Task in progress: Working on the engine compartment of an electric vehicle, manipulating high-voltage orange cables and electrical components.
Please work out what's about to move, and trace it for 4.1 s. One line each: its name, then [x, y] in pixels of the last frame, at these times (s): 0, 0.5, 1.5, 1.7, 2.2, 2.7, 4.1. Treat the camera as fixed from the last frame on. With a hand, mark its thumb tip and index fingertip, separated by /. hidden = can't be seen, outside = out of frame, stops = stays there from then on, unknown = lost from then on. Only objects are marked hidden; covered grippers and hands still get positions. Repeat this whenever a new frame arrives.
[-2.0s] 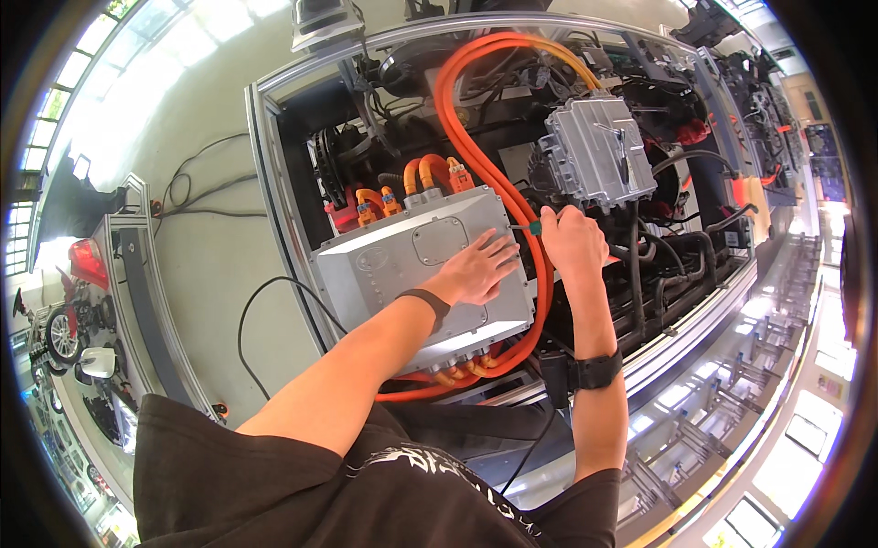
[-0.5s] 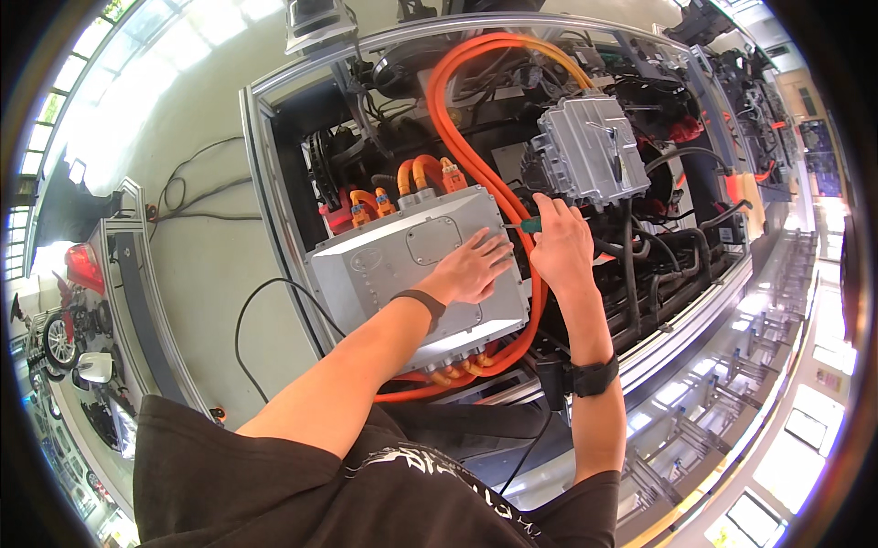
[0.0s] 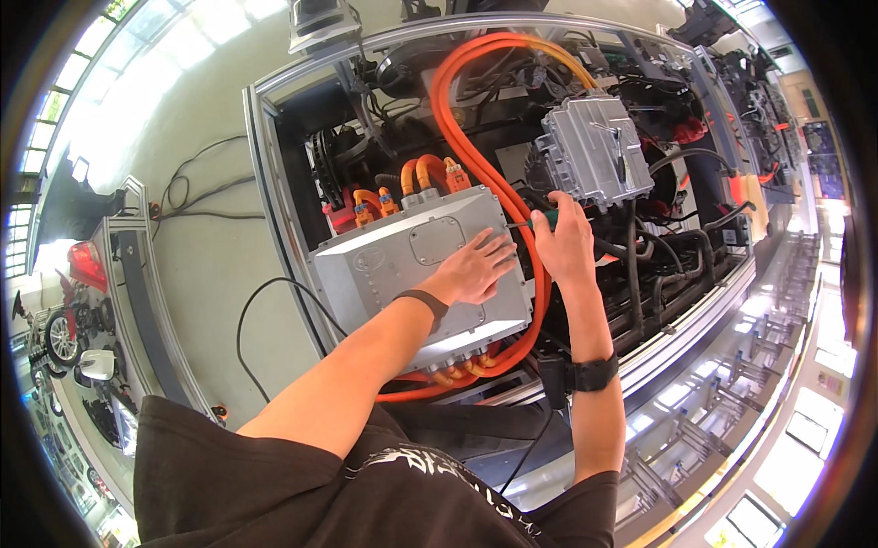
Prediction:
left hand: [494, 278]/[513, 256] [495, 279]/[513, 256] [494, 279]/[513, 256] [494, 279]/[512, 256] [496, 281]/[512, 258] [493, 281]/[512, 256] [496, 223]/[496, 208]
right hand: [544, 210]/[553, 189] [546, 209]/[560, 213] [542, 209]/[560, 212] [541, 214]/[558, 201] [540, 218]/[543, 207] [537, 215]/[532, 183] [515, 208]/[520, 202]

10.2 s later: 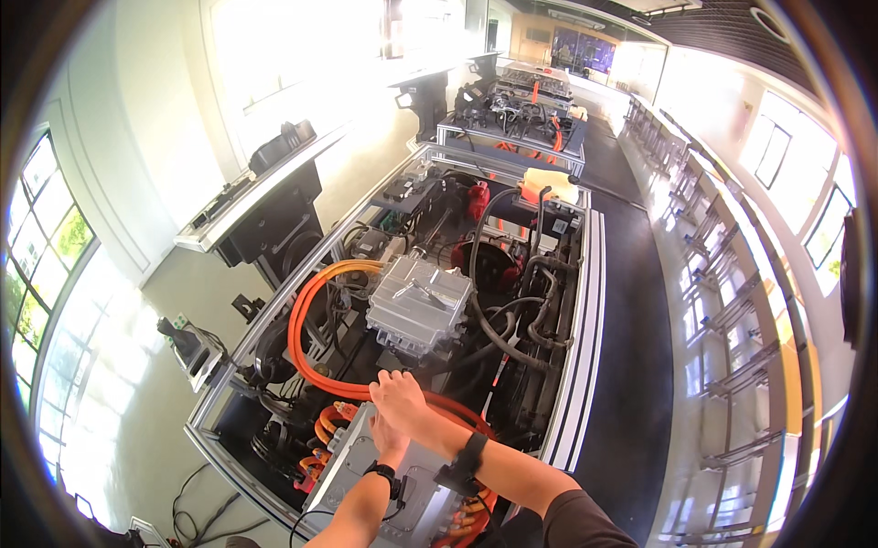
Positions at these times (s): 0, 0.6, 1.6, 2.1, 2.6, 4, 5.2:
right hand: [383, 398]/[384, 386] [383, 395]/[389, 387] [385, 393]/[394, 385] [382, 394]/[388, 383] [389, 398]/[395, 392] [379, 396]/[395, 385] [404, 398]/[403, 392]

